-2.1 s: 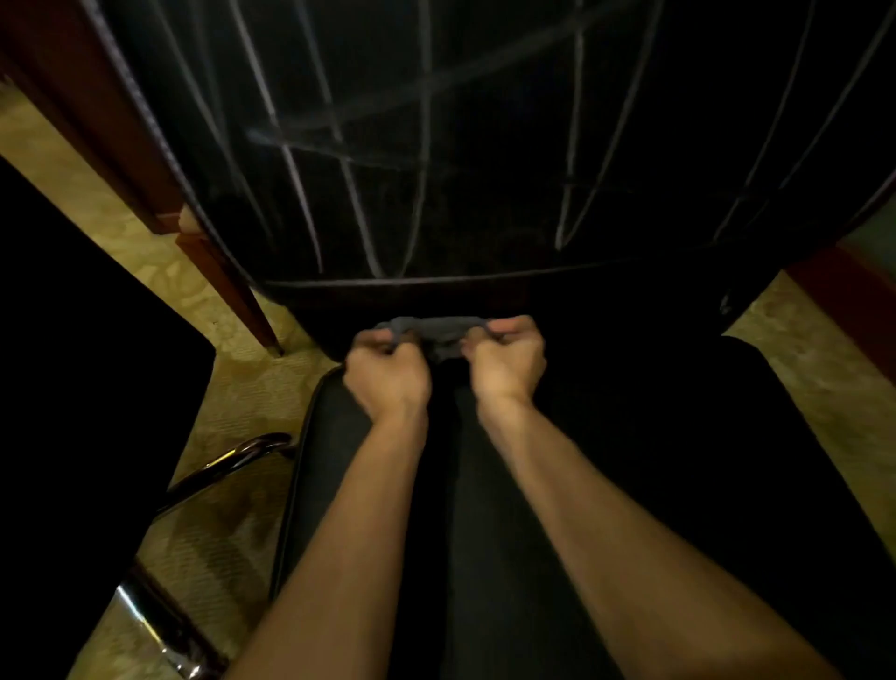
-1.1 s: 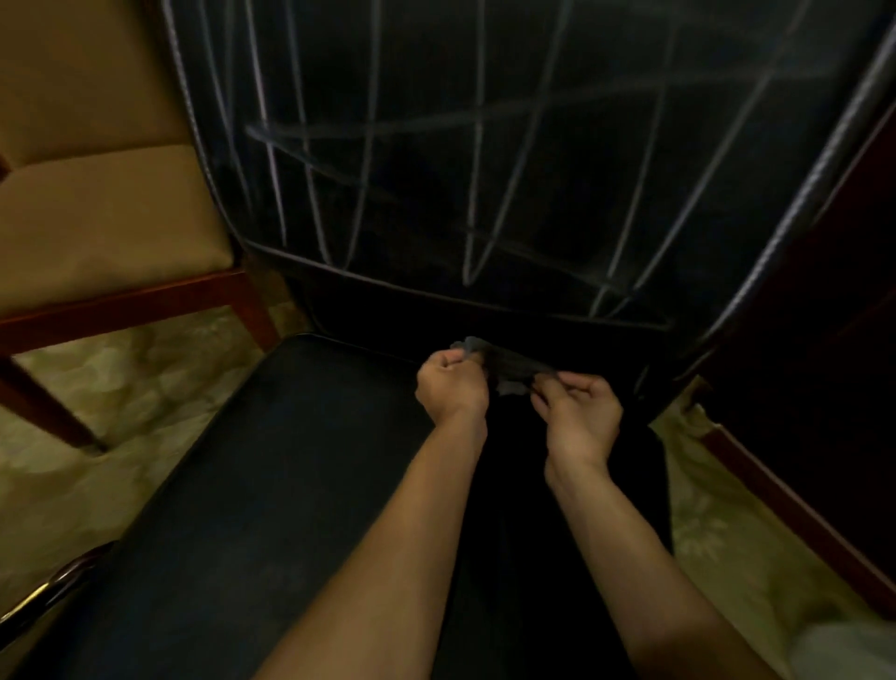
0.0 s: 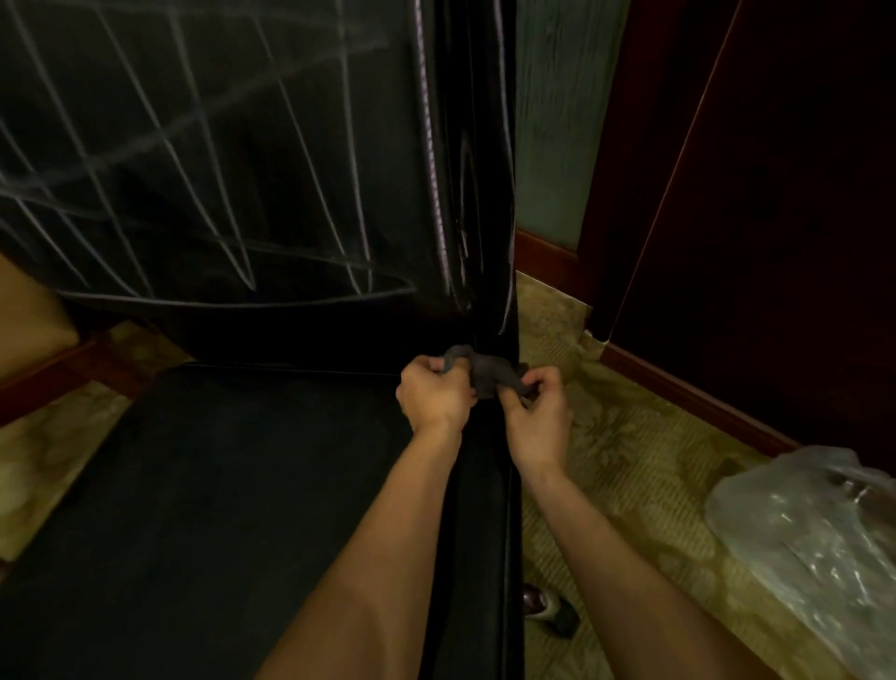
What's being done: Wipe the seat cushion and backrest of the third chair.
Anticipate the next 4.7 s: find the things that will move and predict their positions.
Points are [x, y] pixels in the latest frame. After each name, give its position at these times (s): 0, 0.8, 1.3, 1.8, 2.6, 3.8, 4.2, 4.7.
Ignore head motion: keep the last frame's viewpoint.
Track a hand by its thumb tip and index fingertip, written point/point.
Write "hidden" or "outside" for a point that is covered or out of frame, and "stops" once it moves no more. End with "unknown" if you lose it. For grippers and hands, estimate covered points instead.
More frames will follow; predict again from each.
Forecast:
grey cleaning cloth: [489, 372] [519, 417] [519, 447] [554, 544] [631, 675] outside outside outside
left hand: [458, 357]/[455, 365] [486, 405]/[487, 419] [506, 457]/[491, 488] [513, 525]/[517, 524] [586, 644]/[561, 676] [575, 661]/[563, 676] [569, 674]/outside [556, 615]/[557, 654]
right hand: [505, 388]/[520, 386] [545, 420]/[560, 421] [523, 444]/[550, 454] [587, 579]/[611, 595] outside outside outside outside

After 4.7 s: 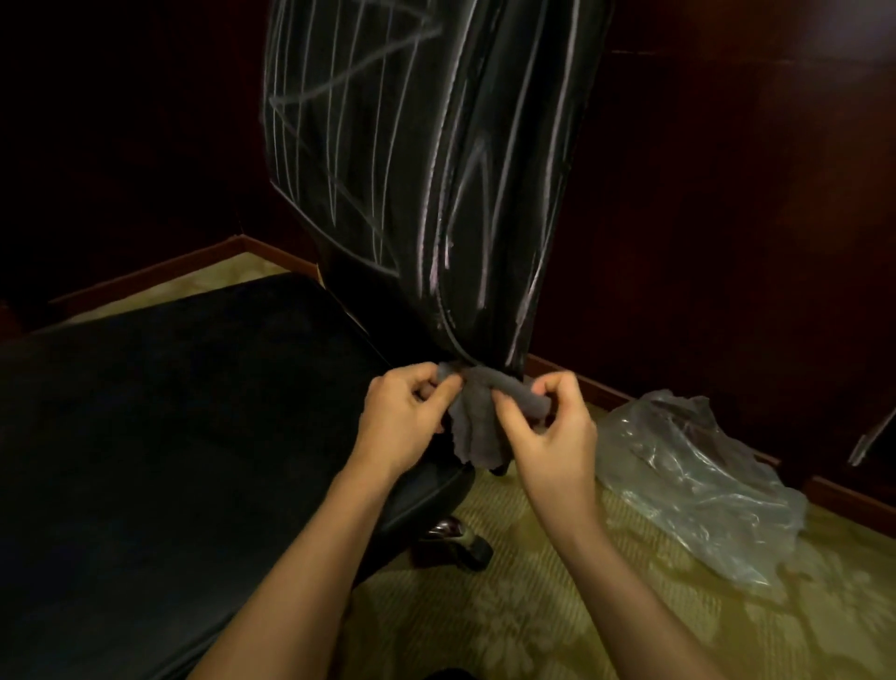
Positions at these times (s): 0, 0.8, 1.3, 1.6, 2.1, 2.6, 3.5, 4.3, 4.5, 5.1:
grey cleaning cloth: [482, 407] [497, 360] [517, 322] [524, 260] [537, 214] [560, 146] [553, 103] outside [550, 99] outside
left hand: [455, 378]/[456, 402] [470, 368]/[466, 402] [489, 329]/[486, 347] [506, 288]/[501, 309] [507, 220]/[515, 200] [557, 146]/[540, 166] [555, 136]/[547, 159] outside [529, 116]/[537, 148] outside
right hand: [501, 396]/[525, 404] [514, 318]/[538, 314] [533, 297]/[553, 288] [542, 231]/[565, 210] [554, 197]/[576, 192] [578, 121]/[599, 117] [567, 67]/[618, 53] outside [562, 43]/[607, 32] outside

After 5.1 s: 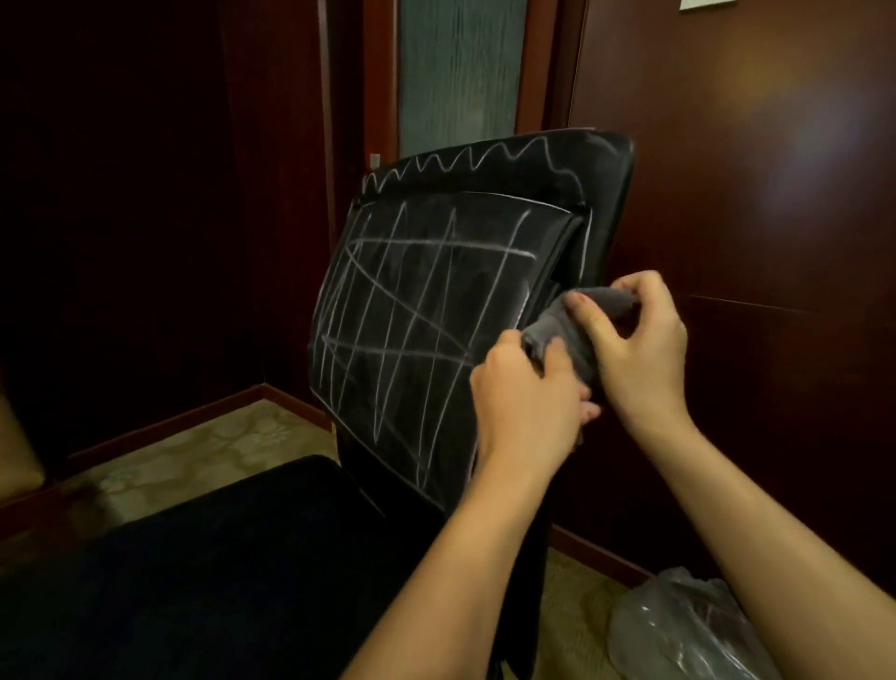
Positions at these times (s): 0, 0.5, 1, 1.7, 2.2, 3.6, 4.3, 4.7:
grey cleaning cloth: [563, 328] [566, 245] [554, 184] [526, 148] [509, 161] [211, 160] outside [124, 147]
left hand: [555, 337]/[561, 352] [564, 241]/[556, 252] [548, 165]/[543, 175] [507, 122]/[501, 137] [501, 125]/[491, 126] [190, 134]/[187, 162] outside [97, 125]/[97, 143]
right hand: [577, 299]/[609, 308] [587, 231]/[608, 231] [564, 183]/[582, 184] [551, 145]/[554, 145] [532, 143]/[543, 150] [212, 142]/[225, 157] outside/[17, 149] [124, 126]/[143, 143]

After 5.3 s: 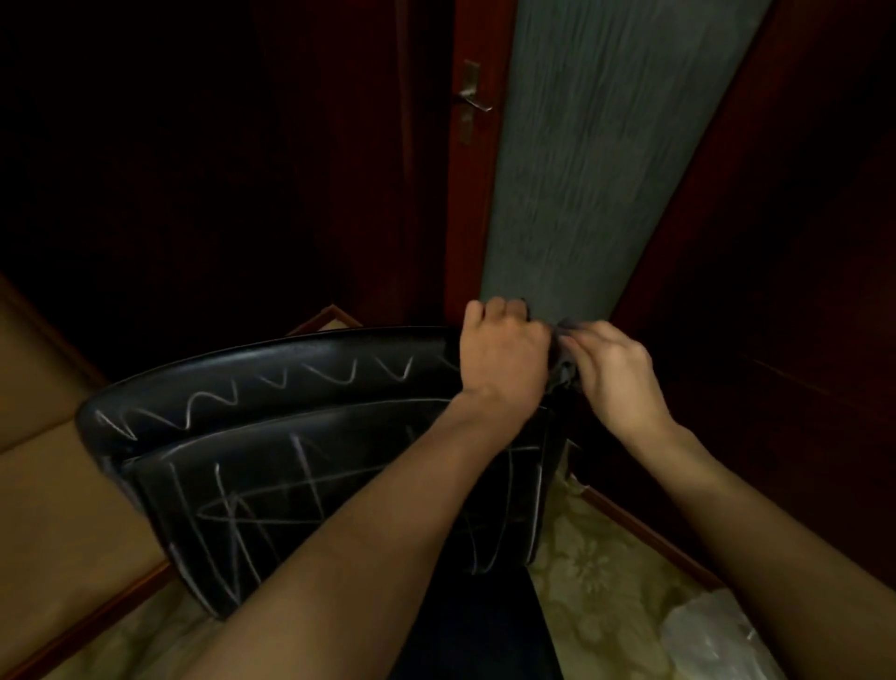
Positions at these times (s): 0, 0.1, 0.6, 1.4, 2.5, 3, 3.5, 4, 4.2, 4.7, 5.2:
grey cleaning cloth: [561, 358] [527, 352] [142, 394] [357, 336] [183, 392] [297, 373] [27, 461] [122, 450] [160, 458] [133, 471] [319, 411]
left hand: [531, 331]/[524, 332] [496, 327]/[491, 327] [106, 393]/[108, 384] [348, 356]/[332, 328] [155, 414]/[144, 381] [267, 390]/[254, 377] [15, 493]/outside [104, 490]/[87, 460] [148, 496]/[133, 466] [105, 508]/[104, 482] [301, 439]/[299, 431]
right hand: [565, 345]/[559, 336] [531, 333]/[527, 328] [135, 373]/[152, 354] [387, 353]/[387, 315] [232, 404]/[224, 389] [345, 372]/[347, 359] [77, 450]/[56, 441] [179, 465]/[148, 431] [213, 474]/[198, 452] [183, 480]/[174, 462] [362, 444]/[356, 418]

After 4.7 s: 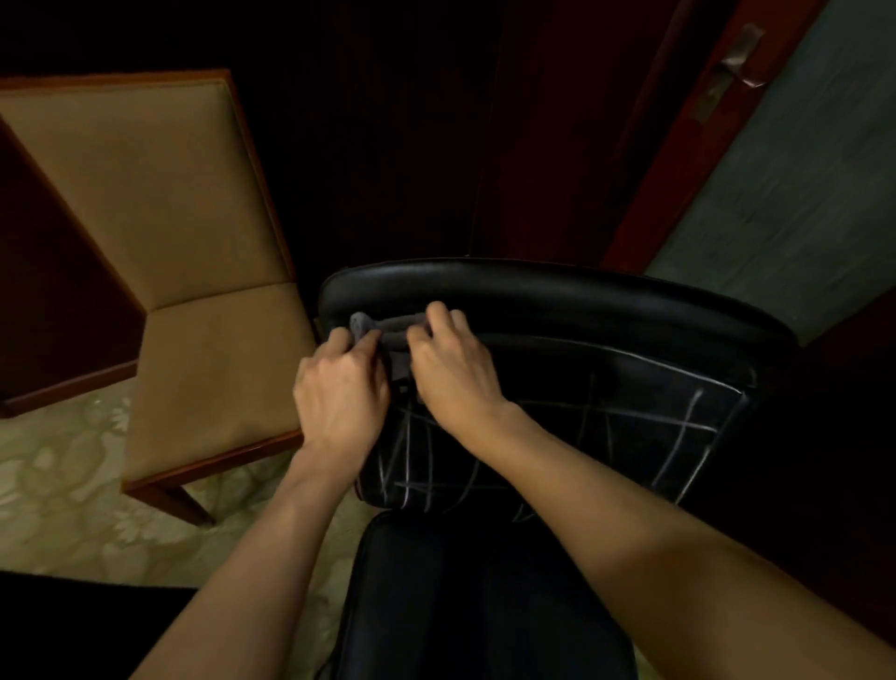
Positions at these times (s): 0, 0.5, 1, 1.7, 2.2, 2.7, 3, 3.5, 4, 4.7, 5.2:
grey cleaning cloth: [393, 341] [557, 343] [618, 361] [779, 415] [715, 395] [693, 380] [722, 378] [675, 382] [621, 370] [527, 421] [479, 414]
left hand: [368, 363]/[369, 341] [538, 362]/[537, 355] [582, 374]/[585, 366] [754, 427]/[754, 425] [686, 406]/[689, 383] [680, 390]/[675, 371] [703, 365]/[703, 354] [662, 392]/[647, 368] [595, 371]/[591, 350] [502, 428]/[505, 409] [454, 410]/[456, 392]
right hand: [427, 363]/[425, 345] [582, 387]/[585, 362] [644, 376]/[641, 355] [796, 437]/[789, 418] [736, 416]/[734, 392] [714, 402]/[710, 383] [747, 385]/[740, 369] [697, 406]/[704, 383] [650, 378]/[652, 361] [552, 426]/[557, 415] [507, 418]/[510, 405]

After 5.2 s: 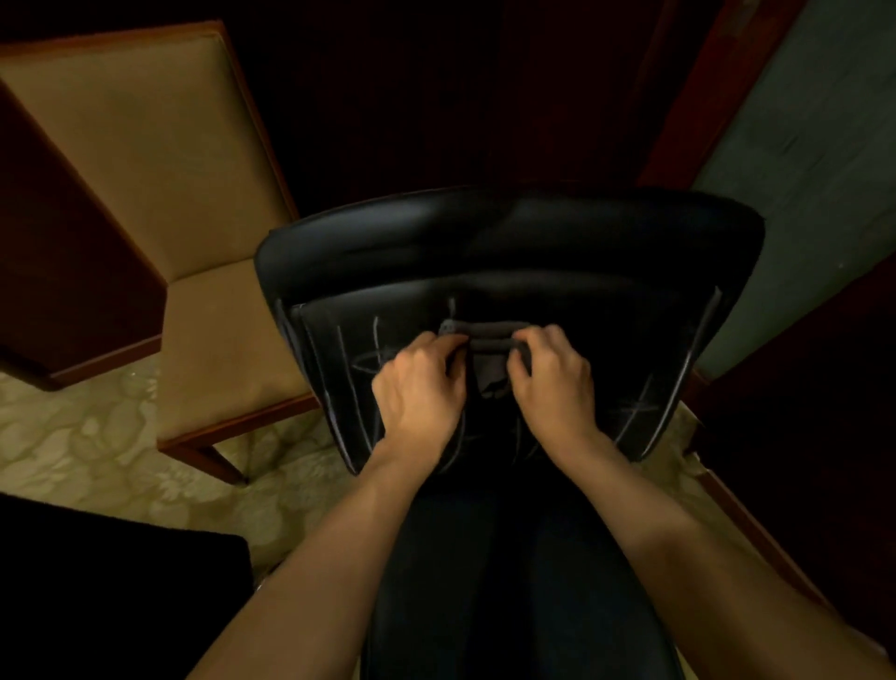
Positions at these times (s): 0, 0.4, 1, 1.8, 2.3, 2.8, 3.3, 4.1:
grey cleaning cloth: [487, 349] [442, 300] [404, 374] [303, 452] [272, 468] [234, 502] outside outside
black office chair with chalk marks: [497, 449] [497, 449] [497, 449] [513, 440] [498, 439] [468, 441] [440, 479] [364, 617]
left hand: [460, 344]/[462, 327] [420, 324]/[408, 287] [374, 392]/[377, 361] [280, 477]/[277, 451] [253, 495]/[245, 469] [211, 536]/[206, 513] outside outside
right hand: [516, 353]/[520, 340] [469, 302]/[473, 290] [430, 370]/[433, 359] [333, 441]/[336, 428] [306, 460]/[309, 445] [254, 489]/[267, 473] [241, 663]/[241, 631] outside

